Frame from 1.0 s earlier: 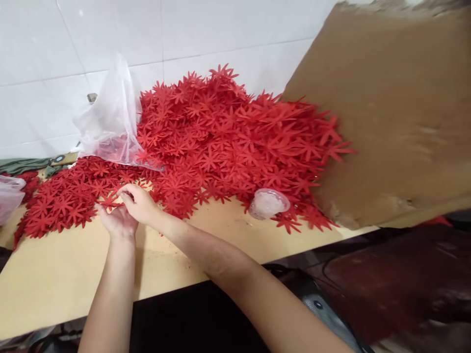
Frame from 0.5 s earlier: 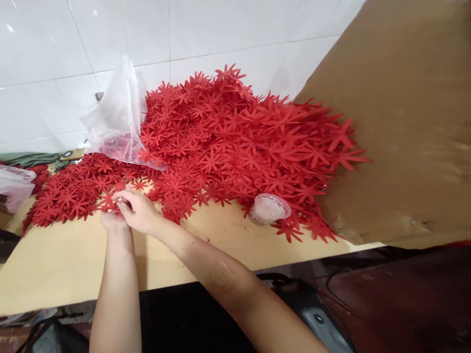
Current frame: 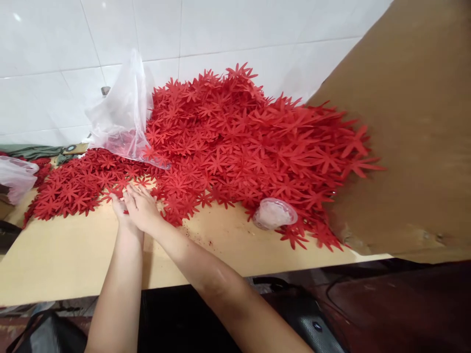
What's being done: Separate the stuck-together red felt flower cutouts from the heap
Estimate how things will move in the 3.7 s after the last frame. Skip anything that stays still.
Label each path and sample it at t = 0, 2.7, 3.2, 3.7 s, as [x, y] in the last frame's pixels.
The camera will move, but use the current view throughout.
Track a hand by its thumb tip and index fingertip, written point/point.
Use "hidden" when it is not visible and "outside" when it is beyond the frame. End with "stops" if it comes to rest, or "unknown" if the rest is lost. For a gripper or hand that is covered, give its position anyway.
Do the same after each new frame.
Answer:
stack of red felt flowers: [121, 196] hidden [173, 191] hidden
right hand: [122, 195]/[125, 187] [153, 194]/[149, 169] unknown

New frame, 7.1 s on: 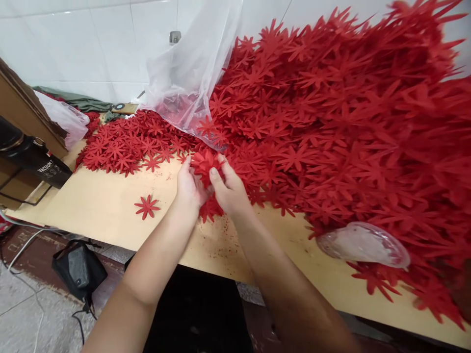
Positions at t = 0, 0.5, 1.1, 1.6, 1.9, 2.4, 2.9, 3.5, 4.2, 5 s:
stack of red felt flowers: [205, 164] [204, 169] [217, 168] [216, 173] [210, 173] [201, 173] [201, 172] [217, 187] [249, 229] [263, 249]
clear plastic cup: [362, 245] [362, 245] [362, 245] [362, 245] [362, 245] [362, 238] [419, 239] [395, 240] [367, 242] [321, 233]
left hand: [192, 157]/[206, 153] [192, 155]/[204, 158] [206, 161]/[211, 161] [211, 167]/[217, 167] unknown
right hand: [208, 172]/[210, 152] [274, 182]/[266, 169] unknown

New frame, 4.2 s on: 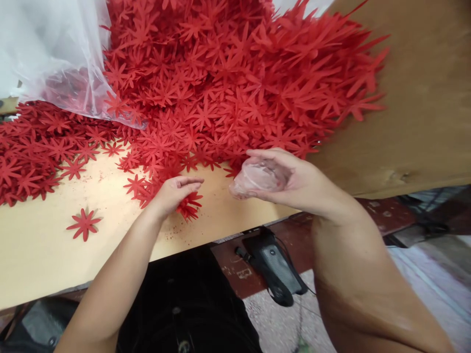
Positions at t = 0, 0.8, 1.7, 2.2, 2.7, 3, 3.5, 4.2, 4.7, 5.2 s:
stack of red felt flowers: [188, 204] [204, 215] [171, 180] [163, 180] [173, 167] [167, 166] [165, 167] [157, 164] [137, 155] [142, 155]
clear plastic cup: [258, 177] [229, 187] [257, 177] stops
left hand: [204, 187]/[205, 182] [230, 204]/[226, 186] [170, 166]/[173, 165] [159, 164]/[161, 164] [177, 163]/[172, 164] [171, 163]/[165, 170] [164, 161]/[164, 162] [158, 164]/[150, 159] [139, 157]/[136, 156] [147, 156]/[144, 155]
right hand: [245, 193]/[243, 154] [222, 205]/[210, 168] [233, 185]/[241, 159] [158, 184]/[151, 171] [178, 159]/[171, 149] [167, 168]/[174, 162] [166, 170]/[172, 166] [165, 173]/[172, 164] [173, 134]/[170, 128] [167, 131]/[175, 133]

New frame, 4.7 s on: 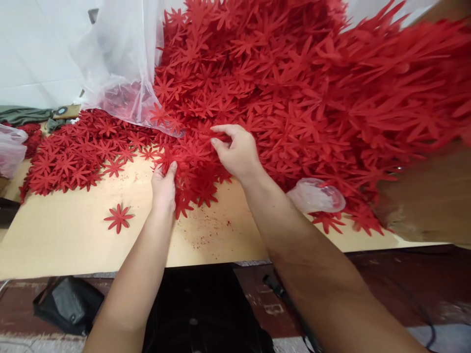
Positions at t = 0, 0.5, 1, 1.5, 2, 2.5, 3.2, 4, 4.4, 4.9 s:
stack of red felt flowers: [174, 159] [179, 159] [190, 161] [186, 153] [184, 160] [186, 160] [189, 163] [186, 161] [192, 161] [186, 158]
left hand: [176, 160]/[173, 160] [184, 160]/[181, 159] [200, 167]/[194, 158] [196, 163]/[191, 162] [187, 162]/[182, 162] [189, 163]/[187, 165] [195, 166]/[192, 158] [187, 161]/[185, 158] [203, 166]/[198, 163] [192, 162]/[187, 165]
right hand: [212, 141]/[210, 135] [207, 138]/[215, 140] [190, 153]/[197, 152] [190, 161]/[194, 160] [204, 138]/[207, 139] [193, 153]/[193, 151] [192, 160]/[188, 159] [188, 162]/[190, 159] [195, 149]/[206, 157] [189, 157]/[195, 158]

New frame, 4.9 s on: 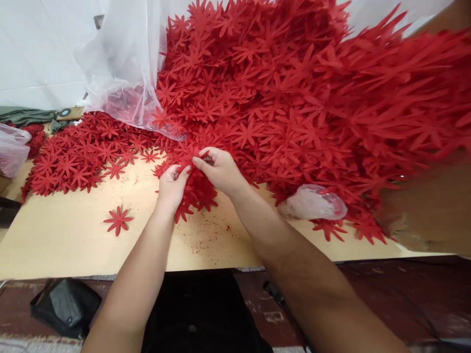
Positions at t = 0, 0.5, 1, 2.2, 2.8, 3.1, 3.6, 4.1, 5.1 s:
left hand: [193, 166]/[188, 169] [185, 167]/[182, 167] [186, 161]/[181, 170] [177, 163]/[174, 168] [180, 163]/[178, 166] [189, 164]/[186, 166] [187, 167]/[184, 171] [180, 161]/[183, 164] [189, 164]/[187, 177]
right hand: [190, 161]/[197, 162] [204, 140]/[208, 132] [189, 155]/[194, 154] [191, 168]/[196, 159] [179, 167]/[182, 163] [191, 157]/[201, 157] [201, 142]/[207, 127] [198, 147]/[202, 134] [183, 158]/[191, 166]

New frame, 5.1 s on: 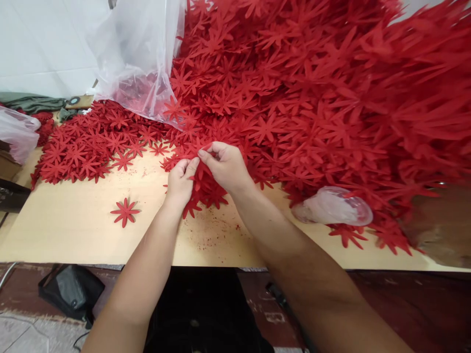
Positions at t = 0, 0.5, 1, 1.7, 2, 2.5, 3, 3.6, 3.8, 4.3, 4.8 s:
stack of red felt flowers: [197, 161] [204, 165] [199, 156] [203, 165] [203, 157] [198, 157] [185, 151] [193, 150] [197, 152] [199, 152] [189, 152]
left hand: [201, 157]/[197, 171] [208, 162]/[205, 168] [198, 155]/[198, 168] [202, 163]/[200, 168] [193, 160]/[193, 164] [205, 159]/[199, 161] [188, 150]/[190, 154] [194, 157]/[190, 155] [193, 157]/[190, 152] [193, 157]/[193, 152] [186, 155]/[187, 157]
right hand: [195, 151]/[203, 160] [214, 130]/[219, 133] [198, 153]/[205, 153] [213, 136]/[222, 140] [219, 128]/[227, 142] [195, 147]/[211, 164] [193, 160]/[197, 142] [201, 152]/[206, 151] [207, 147]/[212, 152] [204, 146]/[214, 155] [186, 159]/[203, 167]

